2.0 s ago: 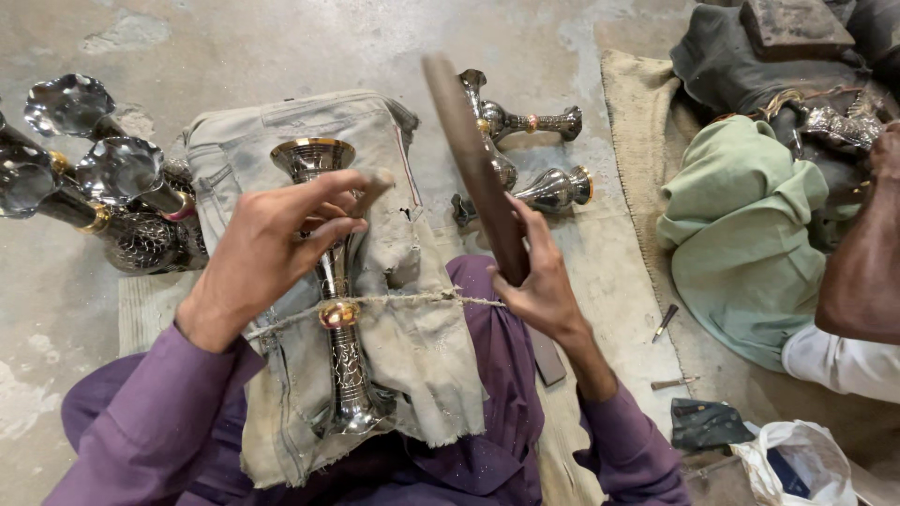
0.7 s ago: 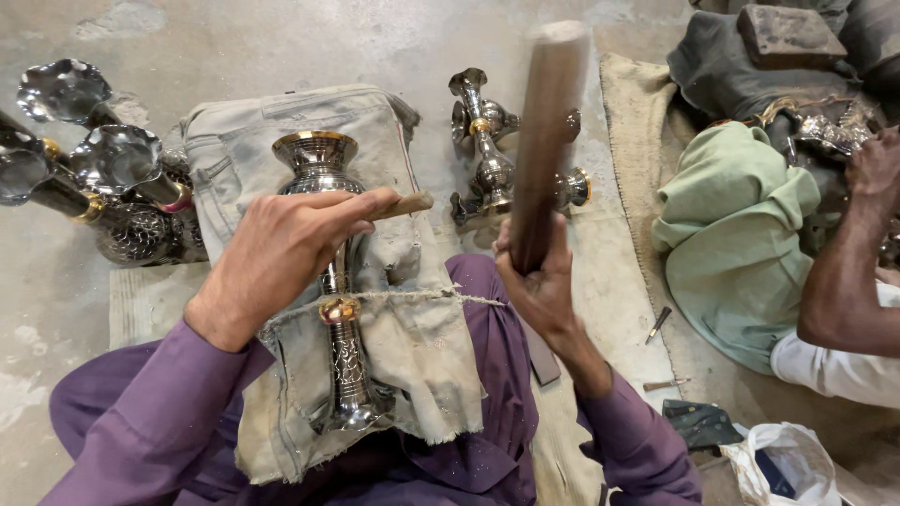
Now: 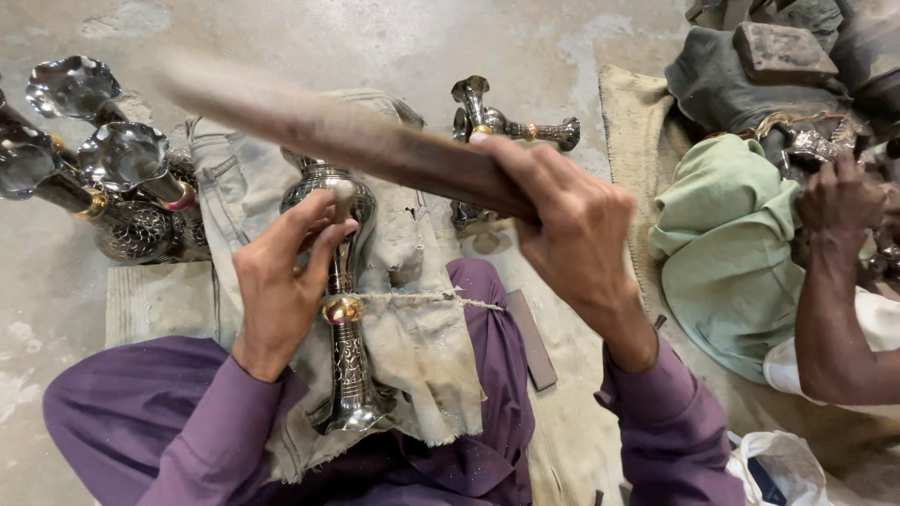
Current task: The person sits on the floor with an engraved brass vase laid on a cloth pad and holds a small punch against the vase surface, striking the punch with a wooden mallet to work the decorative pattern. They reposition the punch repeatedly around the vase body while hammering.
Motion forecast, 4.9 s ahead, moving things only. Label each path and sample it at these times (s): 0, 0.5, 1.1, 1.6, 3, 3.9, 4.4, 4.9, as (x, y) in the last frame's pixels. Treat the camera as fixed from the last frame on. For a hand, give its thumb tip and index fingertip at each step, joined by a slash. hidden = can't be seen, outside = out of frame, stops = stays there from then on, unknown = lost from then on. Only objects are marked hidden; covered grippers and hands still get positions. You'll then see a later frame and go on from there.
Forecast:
long wooden mallet stick: (373, 143) (350, 169) (297, 225) (368, 203) (392, 128) (447, 172) (477, 221) (557, 166)
small metal punch: (339, 208) (319, 220) hidden hidden (349, 203) (349, 206) (360, 186) (393, 208)
left hand: (341, 225)/(331, 187) (338, 228)/(306, 196) (321, 239)/(282, 222) (334, 234)/(297, 223) (349, 220)/(341, 182) (346, 217)/(350, 182) (357, 212)/(370, 161) (376, 226)/(408, 194)
right hand: (504, 186)/(483, 134) (485, 190)/(446, 140) (465, 197)/(417, 161) (465, 193)/(420, 156) (485, 195)/(470, 150) (506, 245)/(505, 204) (431, 313)/(438, 296) (487, 263)/(509, 245)

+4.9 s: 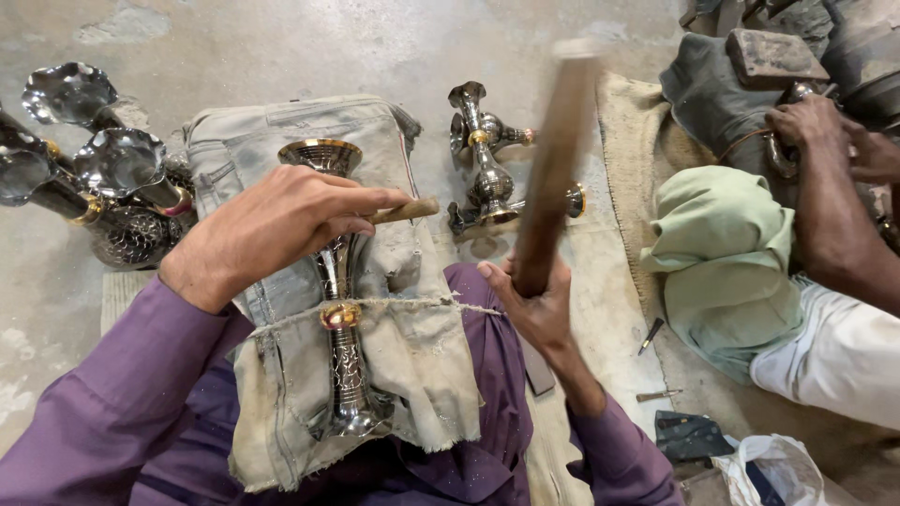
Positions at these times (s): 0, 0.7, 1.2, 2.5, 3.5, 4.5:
long wooden mallet stick: (553, 171) (537, 123) (402, 176) (264, 201) (313, 142) (395, 158)
small metal punch: (390, 214) (372, 202) (342, 205) hidden (328, 208) (357, 205)
left hand: (373, 231)/(405, 199) (361, 229)/(381, 178) (342, 218)/(338, 174) (323, 230)/(286, 219) (344, 218)/(317, 180) (359, 223)/(356, 184)
right hand: (484, 268)/(505, 249) (501, 241)/(525, 225) (517, 212)/(500, 149) (446, 189)/(392, 140) (488, 174)/(457, 130) (513, 214)/(504, 170)

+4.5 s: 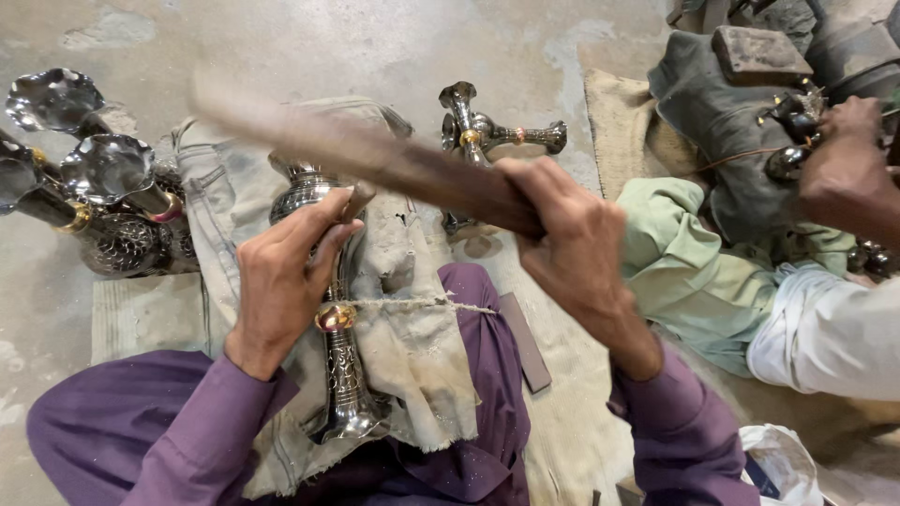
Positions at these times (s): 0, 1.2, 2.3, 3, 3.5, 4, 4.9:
long wooden mallet stick: (387, 159) (534, 248) (474, 242) (489, 256) (483, 192) (442, 129) (472, 193)
small metal punch: (350, 207) (389, 219) (405, 228) (400, 223) (373, 194) (323, 187) (365, 197)
left hand: (353, 225)/(349, 185) (365, 235)/(400, 203) (374, 237)/(423, 207) (361, 225)/(413, 205) (357, 223)/(376, 179) (327, 208)/(309, 165) (353, 225)/(369, 175)
right hand: (506, 212)/(496, 169) (509, 276)/(523, 234) (482, 301)/(497, 264) (498, 295)/(516, 267) (541, 239)/(548, 196) (529, 186)/(493, 125) (543, 239)/(541, 188)

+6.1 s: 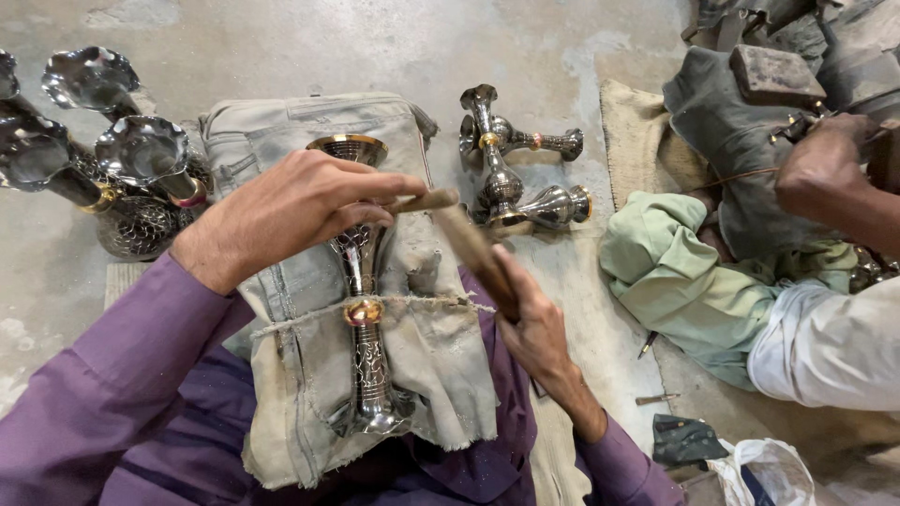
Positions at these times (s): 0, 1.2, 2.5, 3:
long wooden mallet stick: (480, 263) (525, 225) (388, 99) (225, 133)
small metal punch: (409, 205) (358, 172) (301, 188) (305, 203)
left hand: (386, 226)/(424, 195) (357, 201)/(360, 146) (339, 197)/(298, 192) (346, 207)/(304, 197)
right hand: (505, 304)/(503, 248) (522, 282)/(550, 226) (517, 148)/(453, 52) (432, 113)/(351, 81)

